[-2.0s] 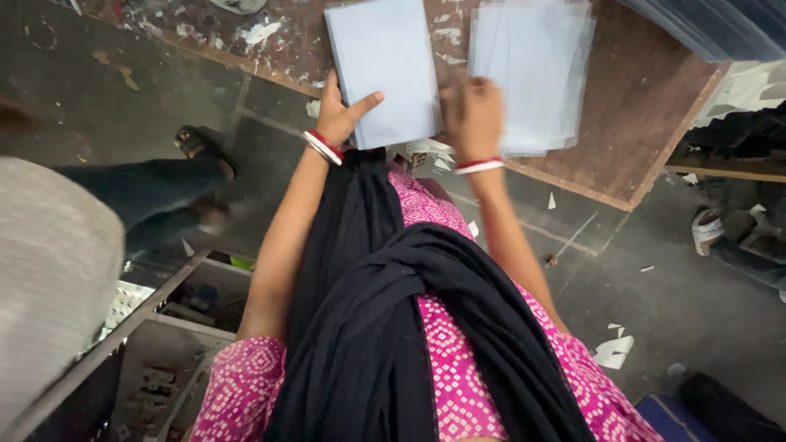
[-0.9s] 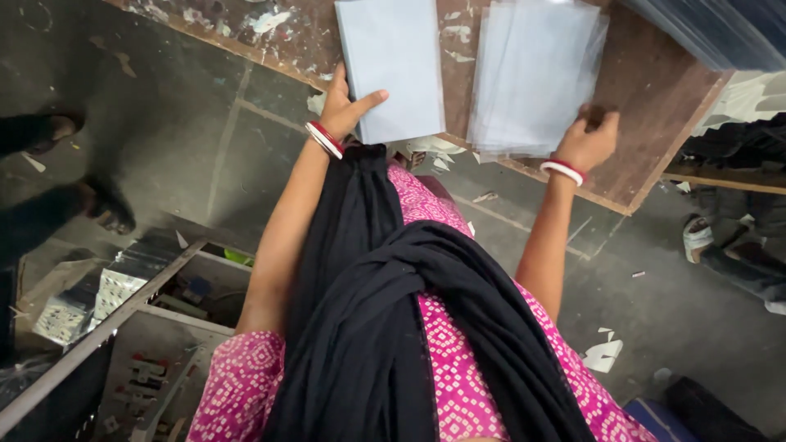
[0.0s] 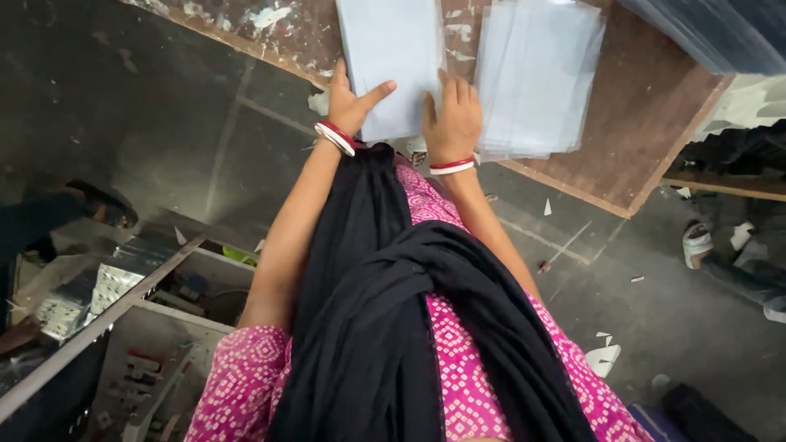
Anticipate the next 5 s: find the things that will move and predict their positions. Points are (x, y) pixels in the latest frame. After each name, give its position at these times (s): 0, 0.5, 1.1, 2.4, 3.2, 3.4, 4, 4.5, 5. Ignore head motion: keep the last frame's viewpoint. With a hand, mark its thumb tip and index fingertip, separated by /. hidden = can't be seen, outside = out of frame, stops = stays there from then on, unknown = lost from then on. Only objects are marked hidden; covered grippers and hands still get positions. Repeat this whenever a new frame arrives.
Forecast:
left hand: (393, 83)/(369, 55) (378, 93)/(357, 51) (383, 92)/(361, 56) (384, 91)/(362, 59) stops
right hand: (428, 91)/(442, 74) (491, 87)/(496, 72) (487, 88)/(505, 71) (432, 89)/(443, 72) (451, 67)/(458, 63) (452, 73)/(454, 57) (448, 73)/(451, 66) (591, 96)/(592, 89) (502, 65)/(509, 64)

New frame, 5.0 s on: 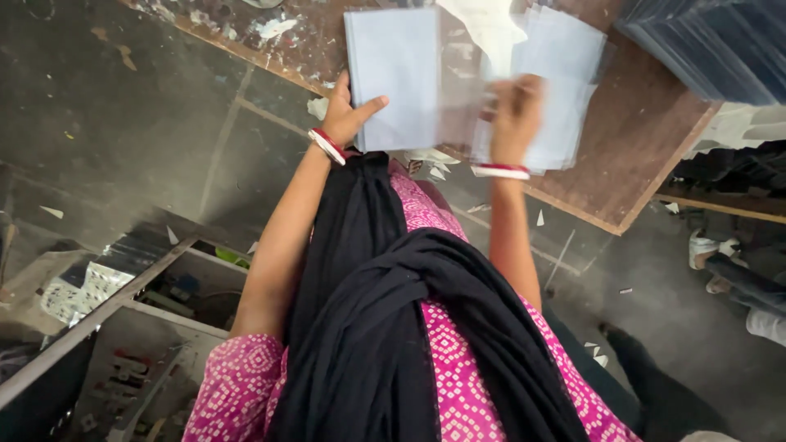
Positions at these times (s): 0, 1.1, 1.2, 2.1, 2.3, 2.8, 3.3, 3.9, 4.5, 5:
right hand: (506, 84)/(512, 82) (474, 103)/(481, 82) (552, 106)/(561, 90) (474, 115)/(474, 95) (434, 103)/(443, 84) (488, 111)/(494, 93) (570, 106)/(591, 95) (577, 106)/(580, 102) (525, 103)/(531, 93) (437, 101)/(449, 89)

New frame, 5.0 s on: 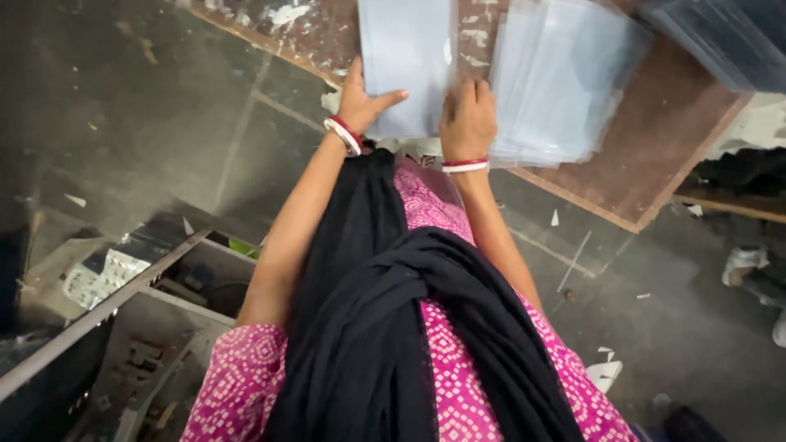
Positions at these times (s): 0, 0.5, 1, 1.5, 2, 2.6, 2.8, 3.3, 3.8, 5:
left hand: (406, 94)/(384, 56) (400, 98)/(383, 58) (396, 98)/(384, 59) (407, 91)/(387, 62) (396, 102)/(388, 64) (402, 91)/(387, 59) (389, 94)/(381, 57) (394, 86)/(379, 54) (403, 95)/(392, 64) (401, 92)/(393, 66)
right hand: (451, 94)/(463, 82) (520, 106)/(523, 92) (592, 115)/(605, 111) (445, 96)/(452, 76) (576, 91)/(581, 78) (475, 77)/(477, 75) (584, 99)/(593, 99) (436, 96)/(440, 69) (481, 106)/(491, 96) (594, 110)/(600, 110)

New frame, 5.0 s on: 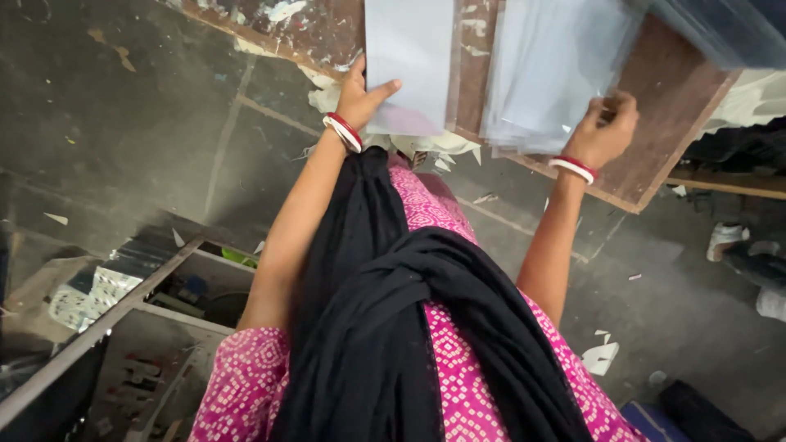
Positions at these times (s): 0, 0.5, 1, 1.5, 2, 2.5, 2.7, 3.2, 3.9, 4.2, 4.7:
right hand: (594, 92)/(601, 93) (572, 77)/(576, 71) (441, 86)/(463, 66) (485, 99)/(486, 86) (589, 95)/(612, 84) (448, 89)/(451, 72) (440, 87)/(462, 64) (554, 107)/(577, 80) (538, 79)/(541, 76) (489, 97)/(490, 88) (594, 103)/(609, 96)

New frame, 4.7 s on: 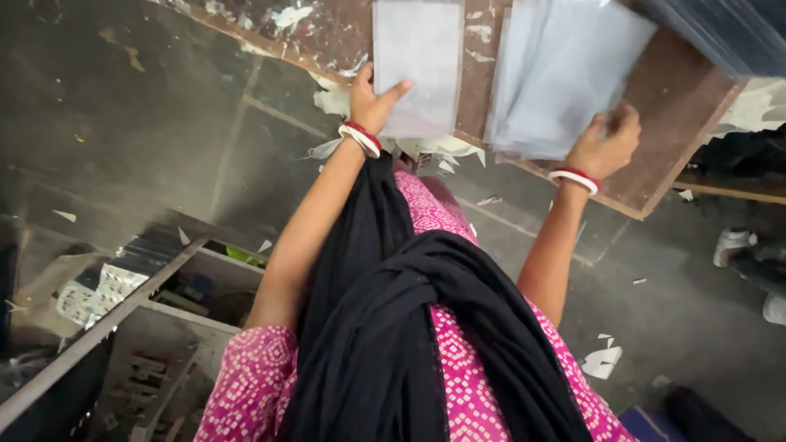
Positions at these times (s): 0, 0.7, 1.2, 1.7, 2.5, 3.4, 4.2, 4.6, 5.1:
loose pile of clear plastic sheets: (564, 77) (564, 77) (564, 77) (564, 77) (564, 77) (544, 83) (619, 90) (603, 132) (603, 132)
left hand: (409, 82)/(393, 66) (405, 81)/(391, 66) (412, 77)/(392, 65) (406, 77)/(397, 63) (391, 65)/(391, 60) (521, 81)/(489, 56) (598, 95)/(581, 37) unknown
right hand: (602, 112)/(618, 105) (598, 114)/(627, 104) (444, 92)/(462, 65) (602, 113)/(623, 97) (508, 106)/(517, 96) (591, 54)/(623, 68) outside unknown

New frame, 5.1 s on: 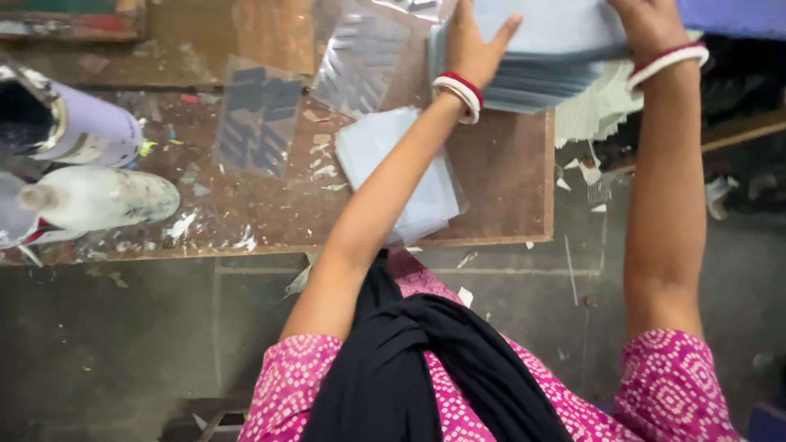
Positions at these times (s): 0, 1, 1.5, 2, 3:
stack of clear plastic sheets: (550, 21) (182, 415) (237, 273) (229, 238) (300, 204)
left hand: (520, 13)/outside (133, 332)/(179, 265) (180, 339)/(204, 293) (255, 231)/(253, 228) (302, 248)/(299, 238)
right hand: outside (213, 329)/(190, 309) (278, 206)/(270, 199) (245, 223)/(211, 194) (310, 208)/(324, 172)

